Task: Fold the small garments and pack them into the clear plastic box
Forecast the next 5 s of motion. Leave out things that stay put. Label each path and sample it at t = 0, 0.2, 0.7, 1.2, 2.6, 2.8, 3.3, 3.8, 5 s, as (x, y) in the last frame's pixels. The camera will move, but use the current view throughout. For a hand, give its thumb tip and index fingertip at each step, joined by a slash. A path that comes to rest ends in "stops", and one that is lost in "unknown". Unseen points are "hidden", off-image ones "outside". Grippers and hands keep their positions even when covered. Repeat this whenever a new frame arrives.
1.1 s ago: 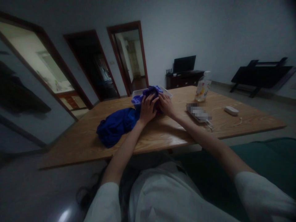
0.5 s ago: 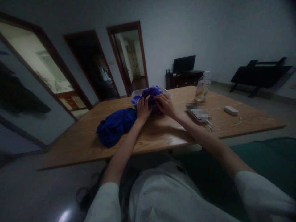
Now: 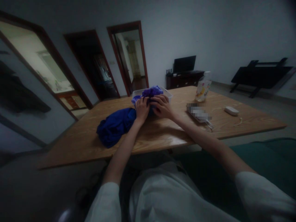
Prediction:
left hand: (149, 102)/(149, 98) (148, 102)/(149, 99) (153, 103)/(151, 98) (153, 107)/(156, 98) (151, 106)/(144, 97) (152, 105)/(145, 96) (151, 104)/(147, 99) (150, 102)/(144, 95) (153, 102)/(149, 96)
right hand: (154, 109)/(149, 104) (155, 110)/(148, 102) (160, 103)/(157, 92) (157, 99)/(155, 94) (155, 107)/(154, 102) (155, 106)/(153, 103) (154, 109)/(150, 104) (155, 109)/(148, 103) (156, 105)/(151, 96)

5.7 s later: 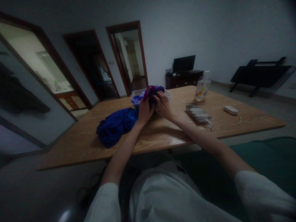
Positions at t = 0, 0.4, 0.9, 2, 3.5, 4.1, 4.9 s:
left hand: (154, 104)/(150, 96) (154, 104)/(150, 96) (154, 104)/(151, 96) (154, 103)/(151, 96) (152, 104)/(150, 95) (154, 105)/(153, 99) (150, 100)/(144, 96)
right hand: (156, 105)/(152, 95) (156, 105)/(154, 93) (156, 105)/(154, 94) (156, 105)/(153, 94) (157, 105)/(153, 93) (158, 104)/(159, 93) (155, 105)/(156, 92)

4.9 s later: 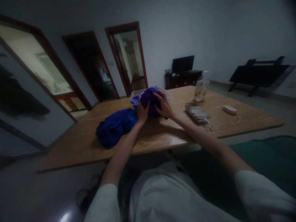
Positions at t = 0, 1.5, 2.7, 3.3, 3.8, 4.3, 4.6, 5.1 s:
purple garment with red and white pattern: (151, 102) (155, 108) (155, 115) (155, 119) (153, 121) stops
left hand: (149, 101)/(143, 97) (153, 109)/(152, 98) (152, 106)/(151, 101) (152, 106)/(153, 101) (151, 105)/(152, 100) (151, 106)/(152, 102) (153, 107)/(154, 104) (153, 107)/(154, 105)
right hand: (154, 106)/(154, 93) (155, 104)/(153, 102) (156, 107)/(153, 104) (154, 112)/(154, 111) (154, 111)/(151, 107) (153, 111)/(151, 108) (153, 114)/(152, 111) (153, 117)/(151, 113)

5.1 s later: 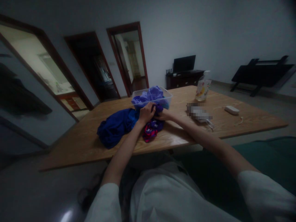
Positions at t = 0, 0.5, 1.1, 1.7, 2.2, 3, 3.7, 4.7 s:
purple garment with red and white pattern: (154, 123) (154, 123) (154, 123) (154, 124) (154, 124) (154, 124) (154, 123) (150, 116)
left hand: (155, 107)/(156, 105) (155, 107)/(156, 105) (155, 108)/(157, 106) (155, 108)/(156, 106) (155, 108)/(156, 106) (155, 108)/(156, 106) (152, 112)/(157, 99) (143, 102)/(148, 103)
right hand: (154, 117)/(153, 113) (154, 117)/(153, 114) (154, 116)/(153, 115) (154, 117)/(154, 115) (154, 117)/(155, 116) (153, 116)/(155, 115) (153, 108)/(153, 101) (151, 114)/(152, 99)

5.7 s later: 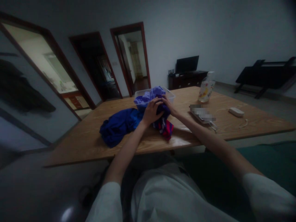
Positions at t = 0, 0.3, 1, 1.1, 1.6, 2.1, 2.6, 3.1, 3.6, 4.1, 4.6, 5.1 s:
purple garment with red and white pattern: (163, 118) (159, 117) (157, 115) (158, 115) (161, 115) (156, 114) (160, 114) (160, 116) (157, 113) (160, 110) (161, 108) (154, 105)
left hand: (163, 111)/(163, 102) (154, 106)/(156, 102) (154, 103)/(151, 96) (158, 105)/(154, 96) (161, 110)/(161, 100) (154, 101)/(153, 100) (164, 111)/(157, 97) (162, 111)/(162, 99) (153, 103)/(150, 97) (160, 106)/(155, 97) (160, 110)/(157, 97) (156, 105)/(152, 99)
right hand: (162, 98)/(159, 96) (156, 107)/(156, 96) (157, 109)/(155, 100) (158, 106)/(157, 98) (159, 103)/(158, 97) (156, 110)/(156, 96) (160, 102)/(160, 98) (159, 101)/(158, 99) (155, 113)/(155, 96) (158, 109)/(157, 96) (159, 102)/(159, 94) (157, 112)/(158, 94)

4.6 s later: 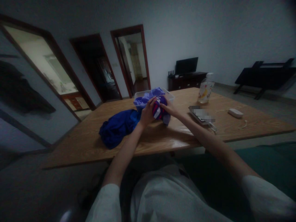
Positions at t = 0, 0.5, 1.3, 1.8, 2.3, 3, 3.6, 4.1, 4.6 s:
purple garment with red and white pattern: (160, 109) (153, 106) (151, 102) (159, 96) (159, 97) (160, 96) (159, 101) (154, 103) (155, 101)
left hand: (159, 111)/(156, 99) (156, 107)/(152, 100) (150, 99)/(144, 97) (161, 114)/(162, 110) unknown
right hand: (158, 104)/(158, 96) (156, 113)/(157, 96) (158, 110)/(156, 96) (161, 104)/(157, 101) (151, 114)/(143, 111) (162, 104)/(163, 92) (163, 99)/(160, 105) (158, 109)/(156, 108) (156, 111)/(153, 101)

